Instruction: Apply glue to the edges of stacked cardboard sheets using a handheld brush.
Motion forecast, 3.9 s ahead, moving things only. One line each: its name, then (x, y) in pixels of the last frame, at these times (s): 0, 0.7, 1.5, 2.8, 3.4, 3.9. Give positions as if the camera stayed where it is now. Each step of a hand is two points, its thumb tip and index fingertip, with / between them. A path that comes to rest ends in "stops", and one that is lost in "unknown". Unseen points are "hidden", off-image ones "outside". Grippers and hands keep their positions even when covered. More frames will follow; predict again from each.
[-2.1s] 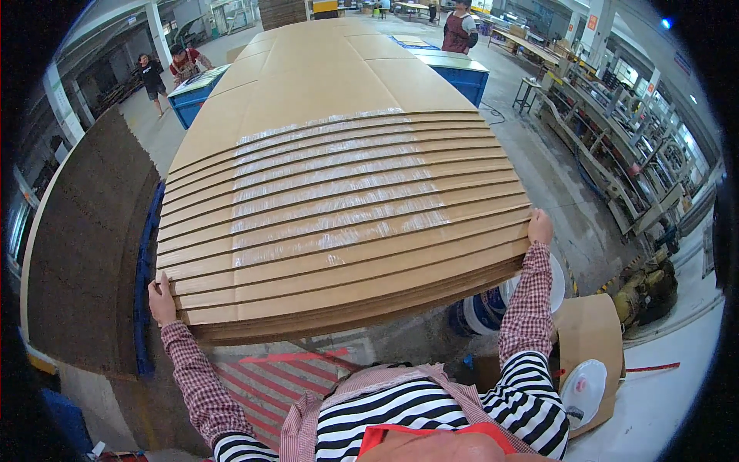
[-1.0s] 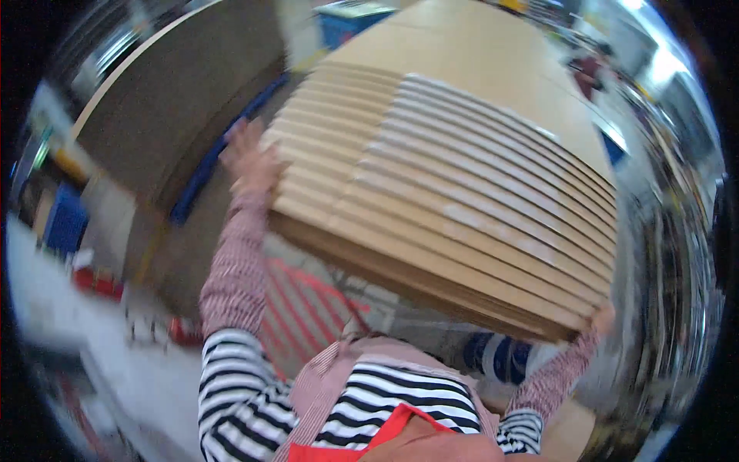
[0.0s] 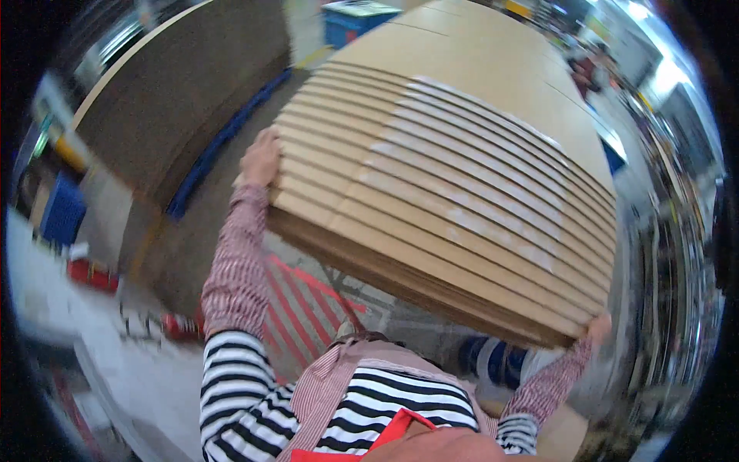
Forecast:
right hand: (598, 312)/(599, 309) (635, 329)/(636, 316) (604, 287)/(602, 289) stops

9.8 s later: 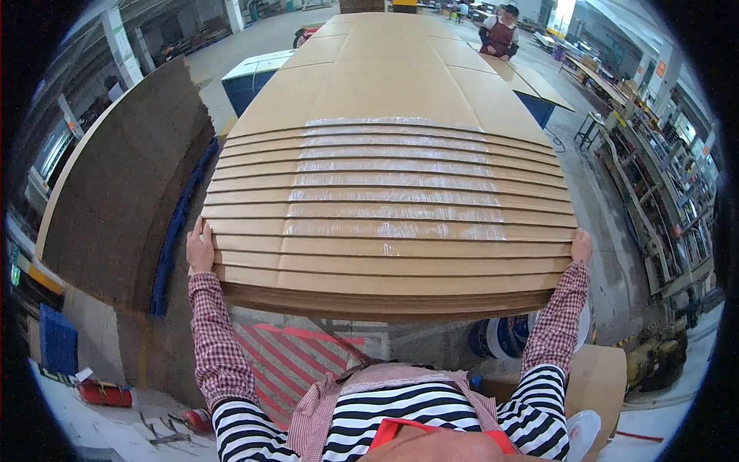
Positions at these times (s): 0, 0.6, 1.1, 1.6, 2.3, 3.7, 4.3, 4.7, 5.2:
right hand: (580, 229)/(580, 232) (586, 231)/(585, 234) (583, 237)/(583, 240) (588, 240)/(587, 247) (583, 238)/(580, 244) (574, 231)/(582, 230) stops

